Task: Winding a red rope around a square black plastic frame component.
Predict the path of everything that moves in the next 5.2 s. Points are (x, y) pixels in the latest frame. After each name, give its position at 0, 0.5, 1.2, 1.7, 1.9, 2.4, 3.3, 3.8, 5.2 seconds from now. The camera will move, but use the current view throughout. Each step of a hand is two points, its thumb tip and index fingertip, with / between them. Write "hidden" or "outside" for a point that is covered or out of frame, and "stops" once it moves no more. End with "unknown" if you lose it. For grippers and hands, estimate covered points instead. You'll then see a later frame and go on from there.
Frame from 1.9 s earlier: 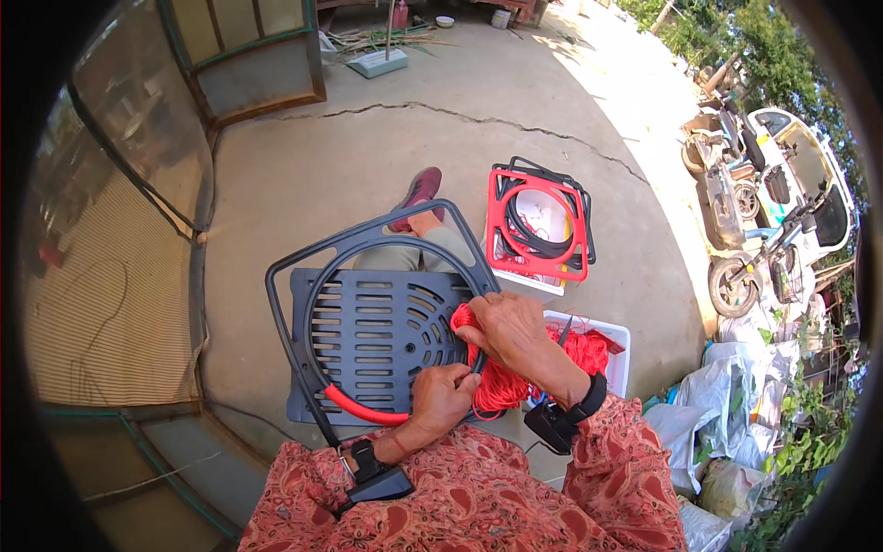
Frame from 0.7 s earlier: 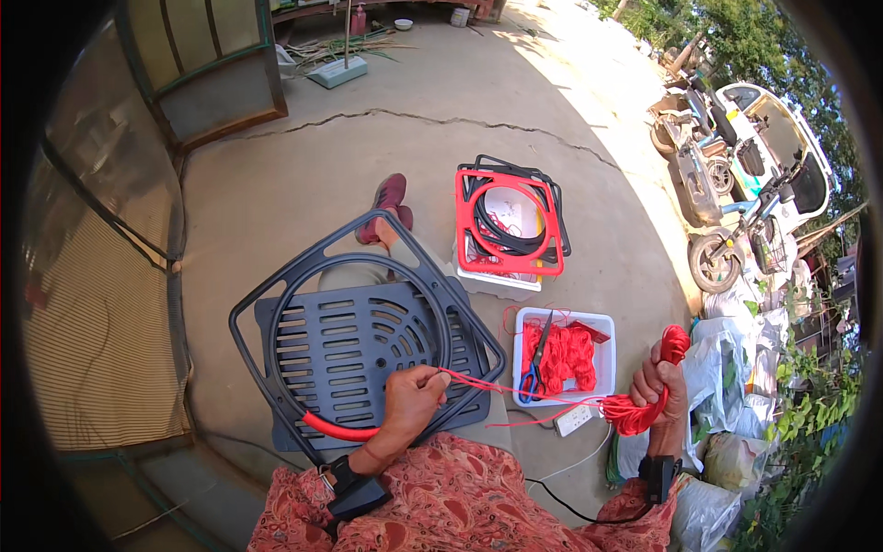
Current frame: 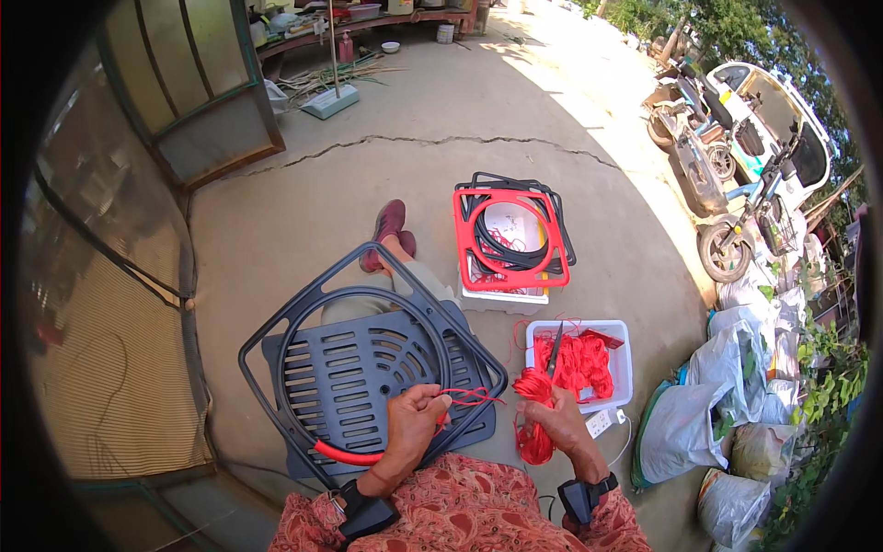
red rope bundle: (534, 411) (509, 412) (605, 437) (527, 399) (499, 389) (446, 382) (394, 351) (685, 414) (500, 395)
left hand: (449, 398)/(445, 391) (446, 398)/(444, 392) (446, 397)/(448, 400) (452, 401)/(453, 404) (455, 401)/(454, 407) (446, 397)/(440, 402) (453, 399)/(444, 407) (447, 394)/(446, 402) (447, 396)/(446, 400)
right hand: (520, 408)/(521, 397) (487, 416)/(492, 407) (604, 421)/(611, 429) (523, 410)/(528, 370) (501, 409)/(502, 378) (465, 395)/(459, 357) (395, 360)/(401, 345) (687, 397)/(686, 390) (507, 405)/(514, 383)

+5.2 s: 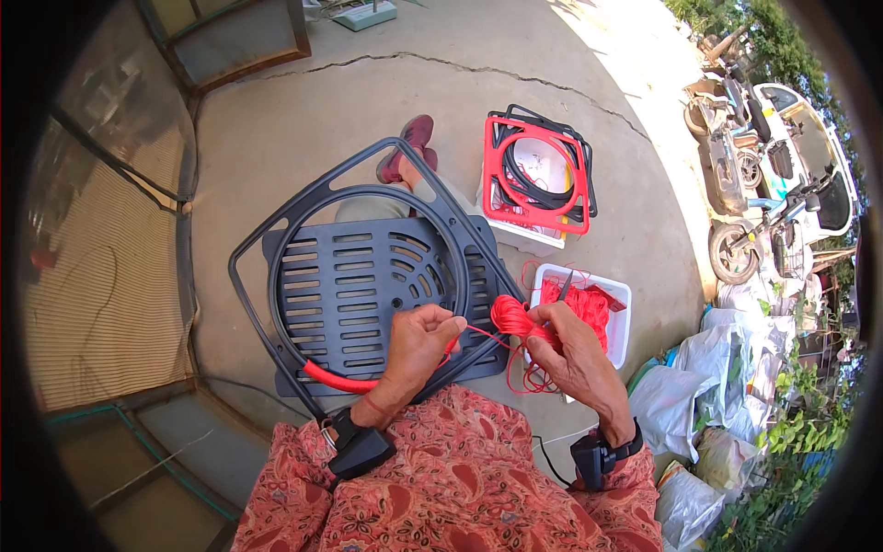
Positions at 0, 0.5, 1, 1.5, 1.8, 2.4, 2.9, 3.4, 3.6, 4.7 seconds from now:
red rope bundle: (521, 328) (453, 315) (441, 303) (430, 242) (568, 297) (588, 380) (539, 343) (511, 374) (579, 394) (491, 312)
square black plastic frame with ring: (367, 287) (350, 280) (361, 291) stops
left hand: (463, 321)/(460, 325) (459, 326)/(453, 327) (455, 319)/(449, 324) (460, 324)/(454, 327) (456, 318)/(453, 323) (455, 322)/(453, 323) (455, 321)/(453, 325) (455, 318)/(452, 324) (454, 318)/(452, 317) (458, 329)/(445, 341)
right hand: (529, 340)/(538, 317) (475, 309)/(465, 276) (456, 304)/(455, 268) (434, 225)/(438, 216) (605, 237)/(581, 282) (597, 351)/(596, 344) (526, 330)/(529, 330) (495, 376)/(503, 371) (579, 381)/(582, 390) (492, 332)/(507, 309)

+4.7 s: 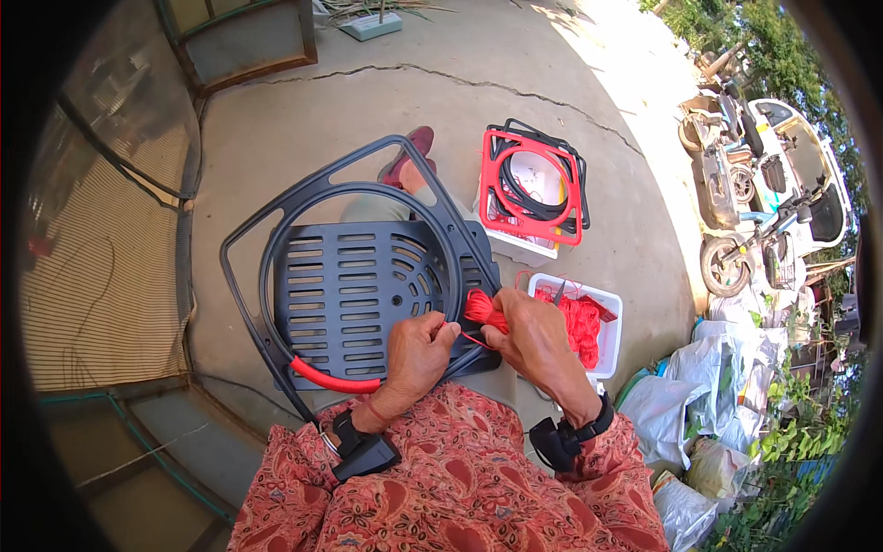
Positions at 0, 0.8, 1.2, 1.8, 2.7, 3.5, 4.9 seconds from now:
red rope bundle: (487, 312) (437, 291) (423, 259) (647, 436) (534, 382) (482, 315) (465, 268)
left hand: (455, 328)/(442, 341) (458, 328)/(449, 332) (456, 332)/(442, 338) (451, 318)/(447, 332) (454, 315)/(455, 324) (457, 328)/(445, 334) (454, 327)/(443, 333)
right hand: (488, 332)/(503, 310) (456, 310)/(453, 271) (418, 266)/(422, 258) (648, 424)/(653, 420) (526, 379)/(526, 370) (487, 325)/(489, 305) (486, 239)/(476, 240)

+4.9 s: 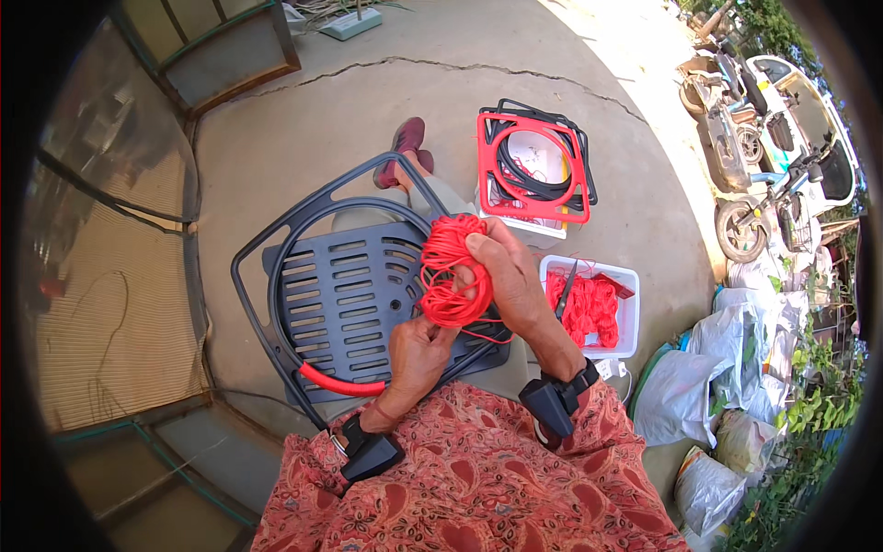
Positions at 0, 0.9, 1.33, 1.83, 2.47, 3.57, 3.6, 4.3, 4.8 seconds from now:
red rope bundle: (454, 268) (497, 322) (538, 354) (565, 344) (503, 329) (447, 298) (444, 298) (451, 313) (415, 279)
right hand: (471, 236)/(462, 237) (487, 322)/(498, 307) (528, 345)/(528, 334) (550, 324)/(562, 314) (498, 335)/(510, 300) (467, 318)/(466, 286) (465, 315)/(464, 284) (431, 297)/(447, 283) (413, 280)/(421, 261)

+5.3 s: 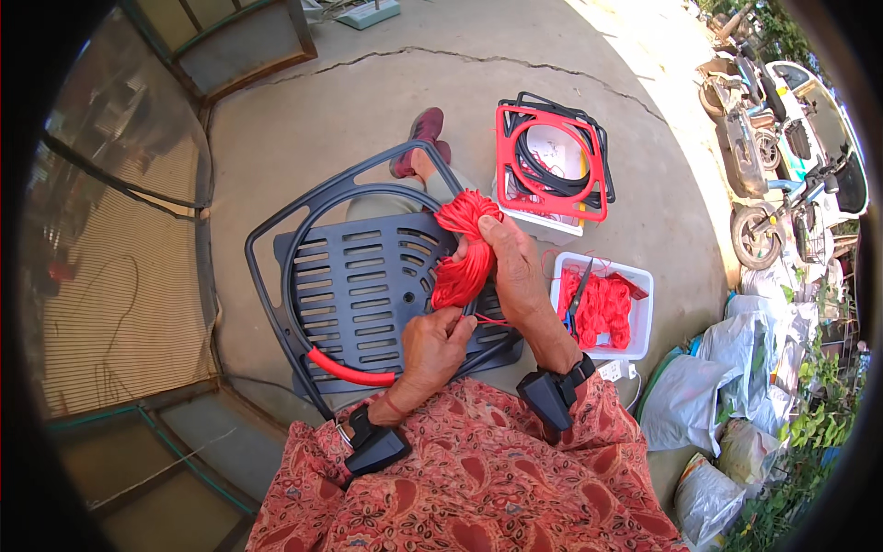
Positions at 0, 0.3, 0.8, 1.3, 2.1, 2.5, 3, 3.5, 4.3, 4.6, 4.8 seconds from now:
red rope bundle: (466, 248) (569, 290) (650, 353) (550, 327) (528, 347) (633, 397) (618, 376) (590, 371) (498, 299) (488, 303) (500, 303)
square black plastic frame with ring: (378, 283) (378, 283) (379, 281) (377, 281) (375, 283) (374, 283) (375, 283) (377, 282) (375, 279) (356, 268) (362, 246)
left hand: (473, 320)/(458, 329) (473, 319)/(459, 329) (473, 318)/(459, 327) (470, 317)/(459, 328) (467, 317)/(461, 322) (469, 316)/(460, 307) (461, 307)/(464, 319) (464, 308)/(466, 316) (469, 315)/(456, 327) (461, 310)/(446, 320) (461, 298)/(446, 304)
right hand: (482, 221)/(464, 222) (599, 231)/(572, 246) (646, 338)/(655, 326) (535, 320)/(540, 311) (511, 368)/(507, 353) (655, 402)/(650, 404) (635, 357)/(636, 357) (591, 342)/(593, 339) (495, 313)/(505, 281) (482, 322)/(490, 290) (493, 315)/(511, 280)

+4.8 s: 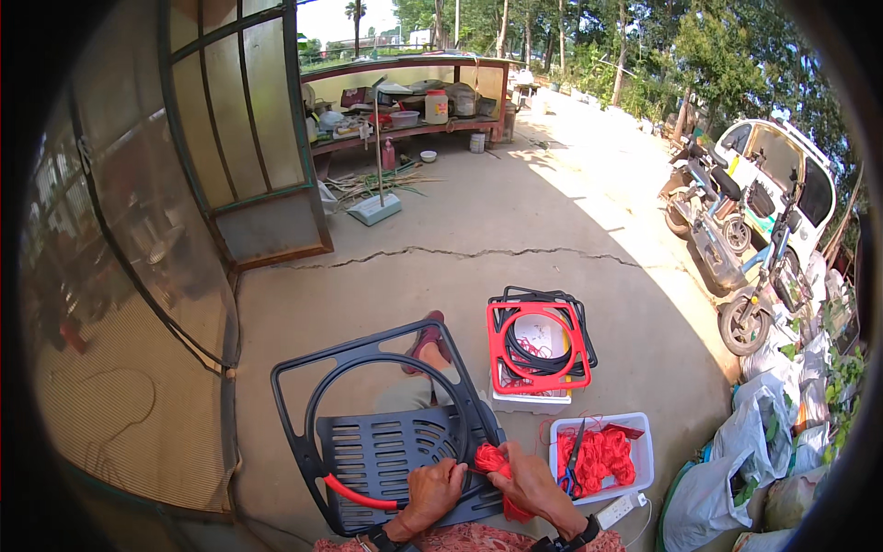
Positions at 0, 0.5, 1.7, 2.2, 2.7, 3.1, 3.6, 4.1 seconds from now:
red rope bundle: (497, 466) (477, 454) (471, 452) (480, 461) (453, 424) (700, 467) (624, 483) (525, 475)
square black plastic frame with ring: (386, 429) (386, 421) (402, 439) (404, 440) (407, 441) (401, 442) stops
left hand: (466, 466)/(454, 472) (463, 457)/(450, 464) (478, 461)/(467, 470) (479, 468)/(470, 471) (484, 468)/(474, 475) (477, 462)/(470, 470) (471, 464)/(466, 469) (468, 459)/(470, 464)
right hand: (491, 476)/(504, 449) (473, 472)/(484, 446) (490, 458)/(481, 432) (463, 449)/(477, 436) (464, 390)/(447, 407) (716, 437)/(713, 444) (626, 463)/(631, 465) (511, 471)/(514, 463)

